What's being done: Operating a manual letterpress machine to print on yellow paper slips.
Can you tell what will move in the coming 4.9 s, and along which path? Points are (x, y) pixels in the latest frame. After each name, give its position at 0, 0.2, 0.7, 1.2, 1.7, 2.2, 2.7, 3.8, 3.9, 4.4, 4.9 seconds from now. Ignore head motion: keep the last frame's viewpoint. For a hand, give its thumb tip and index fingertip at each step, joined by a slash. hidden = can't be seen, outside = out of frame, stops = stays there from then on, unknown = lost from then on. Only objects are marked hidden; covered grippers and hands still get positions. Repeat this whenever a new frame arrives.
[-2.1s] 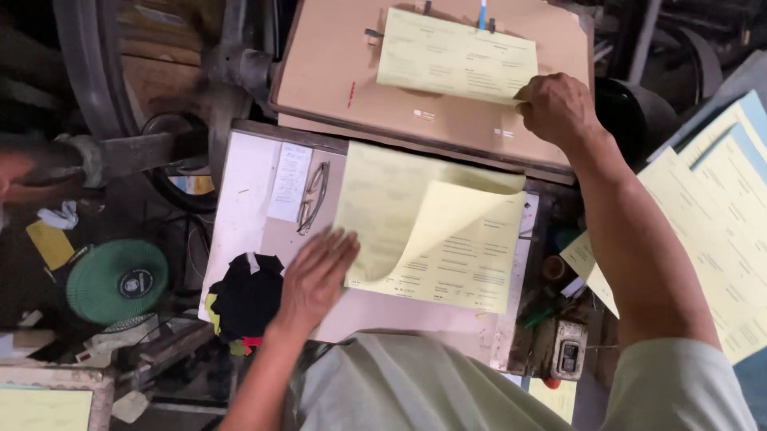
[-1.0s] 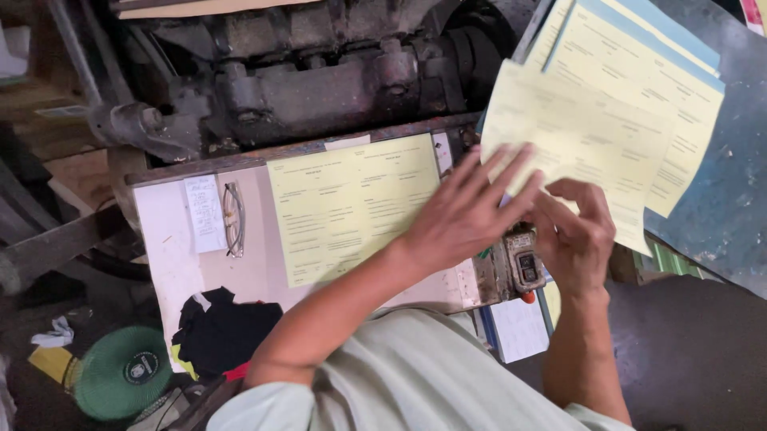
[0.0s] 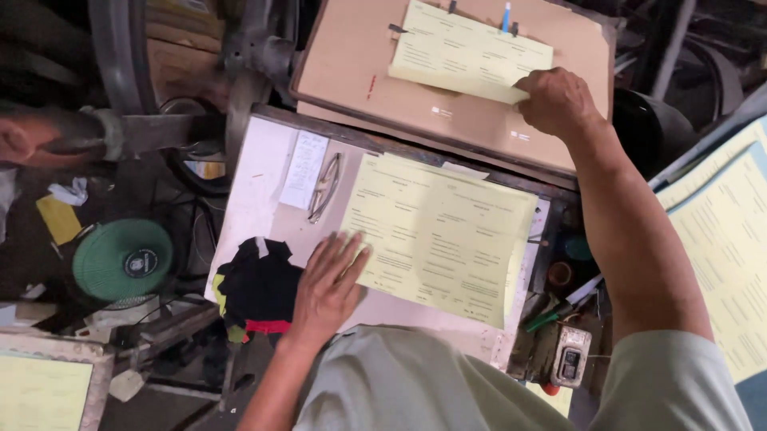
yellow paper slip: (434, 237) (442, 229) (455, 241) (455, 241) (455, 241) hidden hidden hidden hidden hidden hidden
yellow paper slip: (471, 55) (473, 59) (464, 87) (456, 114) (448, 139) (442, 234) (449, 239) (449, 239) (449, 239) hidden hidden
yellow paper slip: (725, 257) (725, 257) (754, 271) (639, 246) (513, 102) (481, 69) hidden (445, 152) (441, 185) (460, 248) (460, 248)
yellow paper slip: hidden hidden hidden (743, 271) (743, 271) (743, 271) (686, 279) (491, 82) (478, 65) hidden hidden
yellow paper slip: hidden hidden hidden hidden hidden hidden hidden (722, 261) (722, 261) (722, 261) (683, 307)
left hand: (362, 278)/(363, 246) (390, 296)/(366, 230) (441, 292)/(442, 231) (535, 245)/(548, 243) (381, 155)/(398, 139) (388, 294)/(373, 235) (396, 288)/(390, 223) (372, 173)/(383, 155) (348, 212)/(369, 198) (385, 291)/(381, 241) (434, 279)/(434, 228)
right hand: (521, 104)/(515, 93) (509, 145)/(523, 105) (660, 298)/(679, 283) (649, 347)/(647, 333) (576, 160)/(570, 159) (510, 145)/(524, 107) (641, 299)/(663, 294) (567, 140)/(567, 141) (554, 119)/(551, 115) (551, 200)/(571, 169) (664, 333)/(670, 315)

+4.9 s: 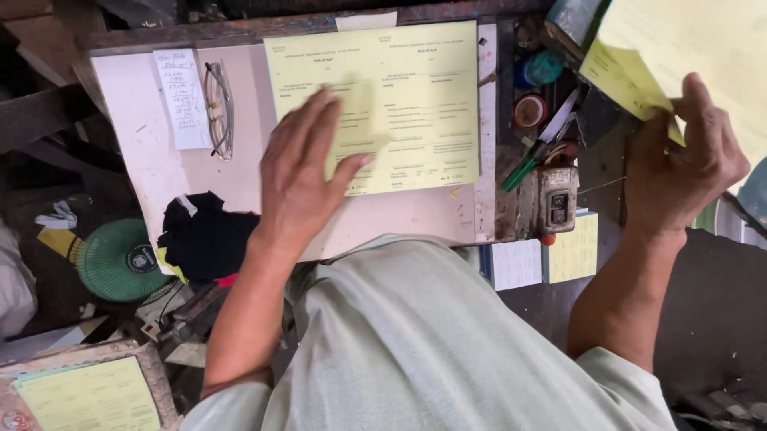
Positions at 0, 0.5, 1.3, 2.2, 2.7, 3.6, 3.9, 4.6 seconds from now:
yellow paper slip: hidden hidden (349, 110) (367, 114) (367, 114) hidden hidden hidden
yellow paper slip: (689, 66) (577, 26) outside outside outside (371, 118) stops
yellow paper slip: hidden outside outside (639, 54) outside hidden hidden outside
left hand: (371, 164)/(336, 101) (410, 53)/(411, 20) (314, 201)/(268, 147) (529, 135)/(554, 98) outside (333, 214)/(285, 150) (390, 182)/(371, 118) outside
right hand: (672, 113)/(677, 86) (649, 124)/(629, 128) outside (605, 130)/(584, 114) outside (531, 44)/outside (639, 96)/(652, 72) (596, 42)/(567, 49)

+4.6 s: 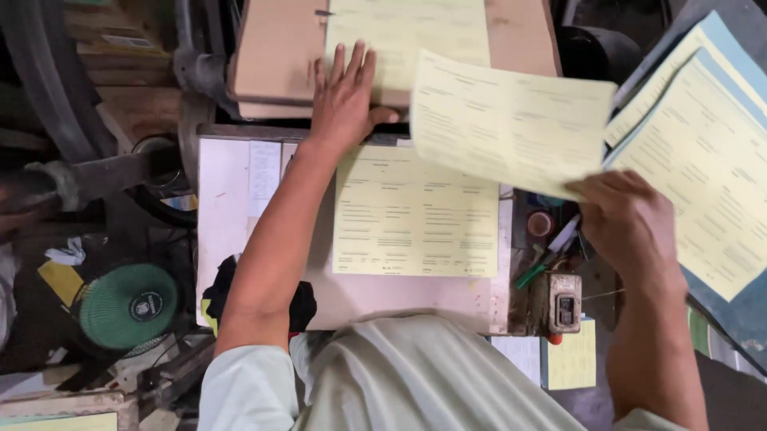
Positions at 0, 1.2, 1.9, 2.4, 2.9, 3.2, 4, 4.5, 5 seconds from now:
yellow paper slip: (405, 42) (406, 226) (406, 226) (406, 226) hidden hidden hidden hidden hidden
yellow paper slip: (509, 123) hidden (403, 35) (384, 161) (407, 213) (407, 213) (407, 213) hidden hidden
yellow paper slip: (701, 174) (696, 185) (550, 166) (406, 26) hidden hidden (399, 54) (391, 206) (401, 203)
yellow paper slip: hidden hidden (689, 175) (689, 175) (689, 175) (695, 194) (532, 151) (400, 24) hidden
yellow paper slip: hidden hidden hidden hidden hidden hidden (694, 194) (694, 194) (655, 186)
left hand: (398, 118)/(379, 56) (371, 273)/(349, 205) (425, 149)/(421, 99) (306, 205)/(323, 187) (363, 277)/(337, 223) (372, 274)/(347, 211) (405, 135)/(386, 71) (310, 249)/(322, 228) (359, 275)/(335, 226)
right hand: (591, 189)/(570, 190) (615, 235)/(640, 212) (616, 249)/(606, 242) (487, 67)/(477, 64) (491, 161)/(500, 129) (610, 240)/(647, 212) (609, 226)/(591, 222) (476, 65)/(467, 61) (536, 205)/(563, 168)

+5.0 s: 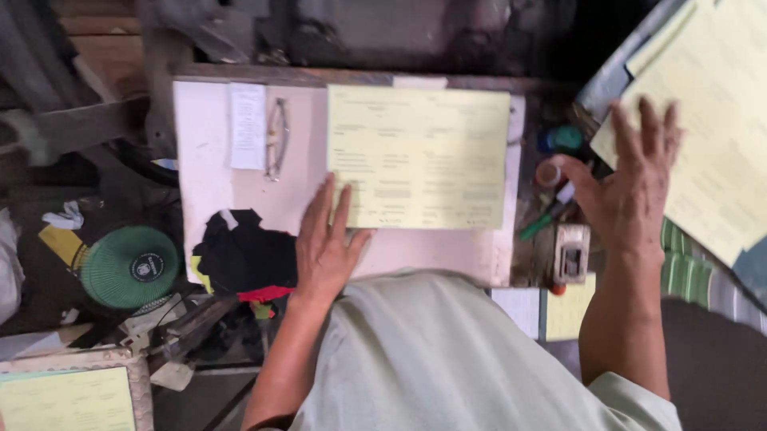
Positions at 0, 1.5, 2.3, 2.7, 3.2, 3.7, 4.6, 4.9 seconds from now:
yellow paper slip: hidden (395, 159) (411, 170) (411, 170) (411, 170) hidden hidden hidden
yellow paper slip: (701, 132) outside hidden hidden (371, 35) (393, 167) (415, 182) (415, 182)
yellow paper slip: hidden (713, 140) (732, 151) (655, 170) (444, 11) outside outside outside
yellow paper slip: hidden hidden hidden hidden (676, 156) (676, 156) (696, 174) (559, 94)
left hand: (371, 234)/(346, 182) (326, 230)/(325, 197) (407, 236)/(382, 177) (567, 207)/(579, 196) (337, 84)/(335, 44) (365, 246)/(334, 189) (585, 197)/(584, 192) (415, 84)/(386, 2)
right hand: (563, 157)/(597, 113) (463, 17)/outside (650, 191)/(678, 172) (623, 241)/(616, 238) (548, 68)/(537, 65) (485, 68)/(485, 35) (672, 248)/(664, 241) (649, 173)/(625, 173)

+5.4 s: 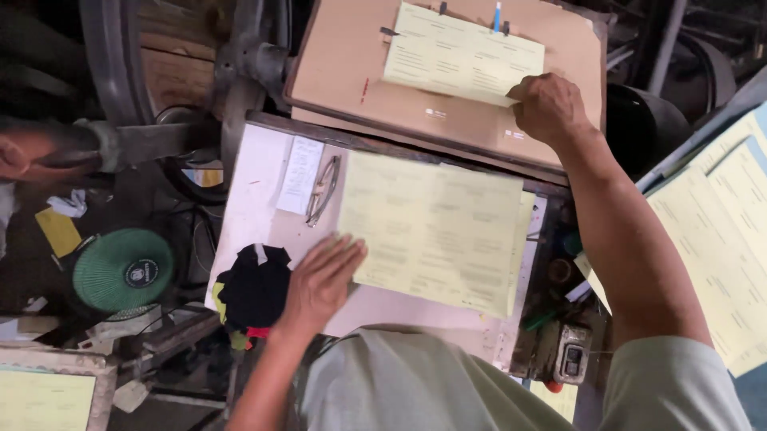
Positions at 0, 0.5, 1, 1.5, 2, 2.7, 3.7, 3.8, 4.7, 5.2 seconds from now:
yellow paper slip: (428, 231) (452, 239) (452, 239) (452, 239) hidden hidden hidden hidden hidden hidden
yellow paper slip: (463, 55) (465, 61) (468, 68) (472, 76) (422, 232) (454, 250) (454, 250) (454, 250) hidden hidden
yellow paper slip: (701, 263) (696, 292) (720, 299) (580, 171) (460, 41) hidden (443, 148) (432, 182) (447, 249) (447, 249)
yellow paper slip: hidden hidden hidden (717, 273) (717, 273) (715, 294) (501, 92) (478, 71) hidden hidden
yellow paper slip: hidden hidden hidden hidden hidden hidden (709, 283) (709, 283) (701, 298) (691, 275)
left hand: (346, 262)/(364, 244) (403, 297)/(398, 240) (608, 321)/(653, 296) (449, 154)/(438, 84) (344, 264)/(354, 240) (415, 294)/(404, 231) (383, 179)/(391, 159) (357, 217)/(371, 202) (458, 301)/(461, 247) (578, 268)/(582, 264)
right hand: (519, 107)/(512, 99) (605, 296)/(644, 274) (671, 336)/(663, 319) (648, 256)/(625, 251) (514, 98)/(509, 89) (653, 314)/(669, 304) (565, 152)/(559, 150) (542, 122)/(538, 120) (653, 316)/(664, 306) (710, 368)/(693, 358)

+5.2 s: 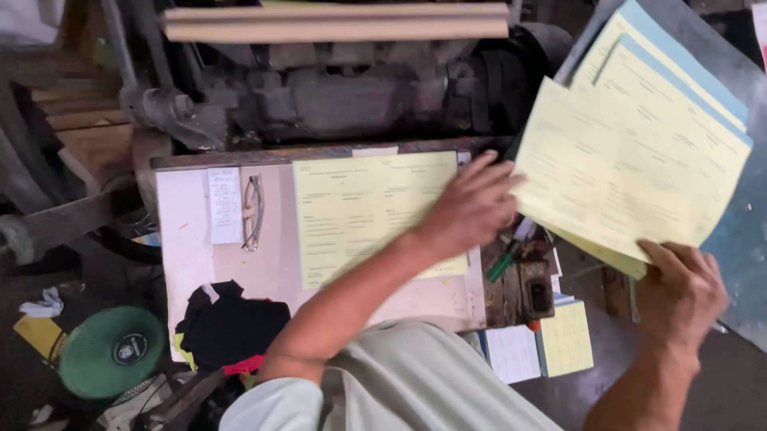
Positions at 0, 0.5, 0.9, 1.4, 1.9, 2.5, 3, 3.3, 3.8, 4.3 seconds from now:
yellow paper slip: hidden (344, 128) (335, 228) (377, 224) (377, 224) (377, 224) hidden hidden hidden hidden
yellow paper slip: (611, 174) (397, 77) (338, 47) hidden hidden (343, 141) (353, 217) (382, 214) stops
yellow paper slip: hidden (618, 173) (618, 173) (630, 184) (598, 174) (379, 66) (343, 53) hidden hidden hidden
yellow paper slip: hidden hidden hidden hidden (663, 151) (663, 151) (663, 151) (613, 174) (572, 195) (432, 132)
left hand: (505, 200)/(508, 195) (299, 179)/(303, 153) (319, 291)/(291, 251) (358, 281)/(330, 227) (497, 213)/(506, 209) (293, 186)/(302, 168) (342, 292)/(299, 241) (353, 285)/(324, 233) (506, 235)/(513, 209) unknown
right hand: (661, 254)/(644, 250) (477, 114)/(466, 113) (388, 98)/(386, 72) (565, 227)/(581, 199) (594, 252)/(584, 243) (460, 97)/(450, 98) (418, 125)/(418, 94) (546, 207)/(599, 174) (562, 231)/(543, 223) (531, 167)/(520, 171)

